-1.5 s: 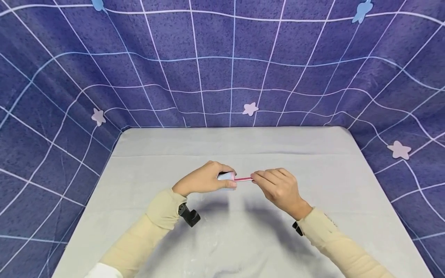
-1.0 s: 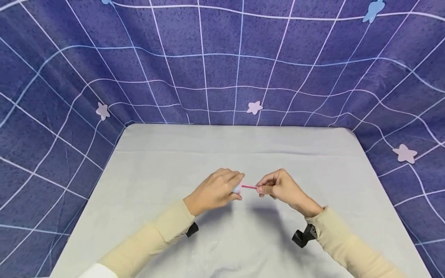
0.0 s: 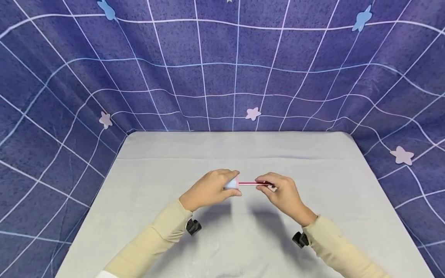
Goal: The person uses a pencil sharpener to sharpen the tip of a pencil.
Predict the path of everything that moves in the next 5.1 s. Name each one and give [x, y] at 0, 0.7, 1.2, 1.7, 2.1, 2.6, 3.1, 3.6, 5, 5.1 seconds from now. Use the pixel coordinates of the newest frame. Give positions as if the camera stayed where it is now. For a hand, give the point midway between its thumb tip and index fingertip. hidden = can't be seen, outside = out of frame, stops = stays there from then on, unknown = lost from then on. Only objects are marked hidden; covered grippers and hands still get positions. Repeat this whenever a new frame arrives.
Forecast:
light blue and pink pencil sharpener: [232, 184] [230, 183] [234, 202] [230, 189] [229, 180] [230, 181] [234, 197] [232, 183] [233, 195] [232, 193]
red striped pencil: [253, 184] [252, 185] [254, 200] [250, 188] [251, 181] [251, 181] [253, 196] [253, 182] [252, 195] [252, 193]
left hand: [235, 183] [237, 185] [237, 197] [233, 187] [235, 181] [235, 182] [237, 193] [236, 181] [236, 193] [236, 192]
right hand: [251, 185] [252, 185] [250, 201] [248, 191] [250, 181] [248, 181] [251, 198] [251, 184] [248, 197] [248, 194]

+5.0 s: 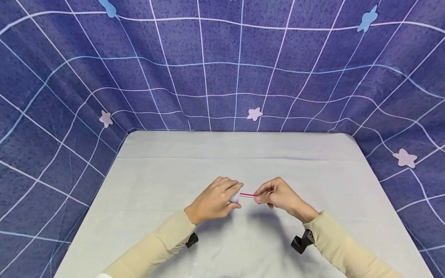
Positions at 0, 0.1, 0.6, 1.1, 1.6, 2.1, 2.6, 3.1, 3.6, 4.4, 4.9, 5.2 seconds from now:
light blue and pink pencil sharpener: [234, 196] [233, 194] [230, 183] [229, 187] [235, 201] [233, 191] [231, 184] [230, 187] [236, 202] [229, 183] [228, 189] [232, 197]
red striped pencil: [254, 196] [253, 194] [253, 185] [252, 190] [255, 201] [254, 190] [253, 186] [252, 189] [256, 200] [252, 185] [251, 192] [253, 198]
left hand: [238, 195] [237, 193] [237, 185] [236, 190] [238, 199] [237, 189] [237, 187] [236, 190] [239, 201] [236, 186] [235, 193] [238, 198]
right hand: [249, 199] [249, 196] [252, 186] [251, 190] [252, 202] [250, 193] [253, 185] [251, 188] [254, 203] [252, 185] [249, 193] [251, 198]

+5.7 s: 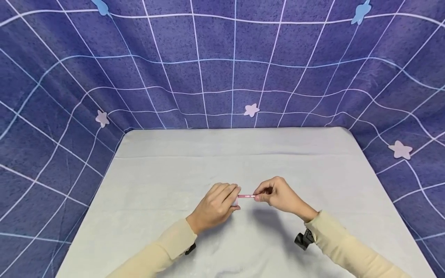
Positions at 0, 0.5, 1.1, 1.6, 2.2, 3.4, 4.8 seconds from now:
light blue and pink pencil sharpener: [233, 198] [229, 182] [226, 181] [229, 189] [225, 179] [230, 184] [229, 178]
red striped pencil: [252, 196] [250, 181] [248, 183] [249, 188] [247, 178] [248, 183] [248, 178]
left hand: [236, 196] [235, 181] [233, 183] [233, 187] [231, 178] [232, 181] [233, 175]
right hand: [248, 198] [249, 182] [248, 181] [245, 190] [246, 180] [243, 184] [244, 179]

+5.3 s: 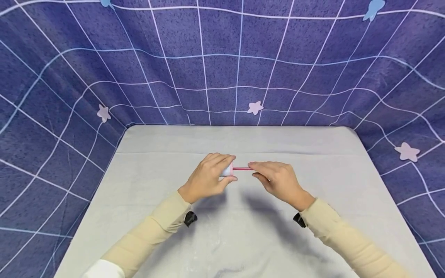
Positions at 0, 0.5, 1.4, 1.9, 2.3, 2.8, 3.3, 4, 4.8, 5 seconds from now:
light blue and pink pencil sharpener: [227, 170] [227, 173] [233, 180] [225, 170] [228, 169] [232, 184] [226, 178] [230, 178] [219, 171] [218, 170]
red striped pencil: [248, 168] [249, 174] [252, 178] [247, 171] [249, 170] [251, 184] [248, 176] [251, 176] [260, 174] [262, 171]
left hand: [232, 168] [235, 172] [237, 178] [232, 170] [235, 170] [236, 183] [232, 177] [233, 177] [222, 170] [219, 169]
right hand: [246, 169] [250, 171] [248, 180] [247, 170] [248, 169] [247, 185] [244, 178] [247, 178] [263, 179] [264, 176]

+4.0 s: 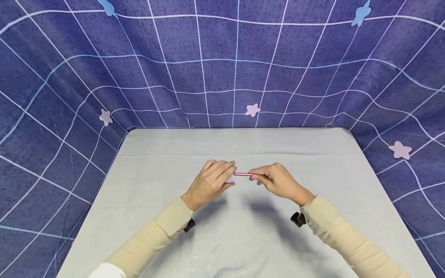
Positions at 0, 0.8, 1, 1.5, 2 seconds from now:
light blue and pink pencil sharpener: [229, 176] [218, 170] [217, 168] [215, 164] [214, 166]
red striped pencil: [249, 175] [258, 172] [260, 169] [273, 162] [275, 172]
left hand: [231, 175] [221, 169] [218, 168] [215, 163] [213, 165]
right hand: [245, 176] [260, 177] [261, 174] [271, 166] [270, 174]

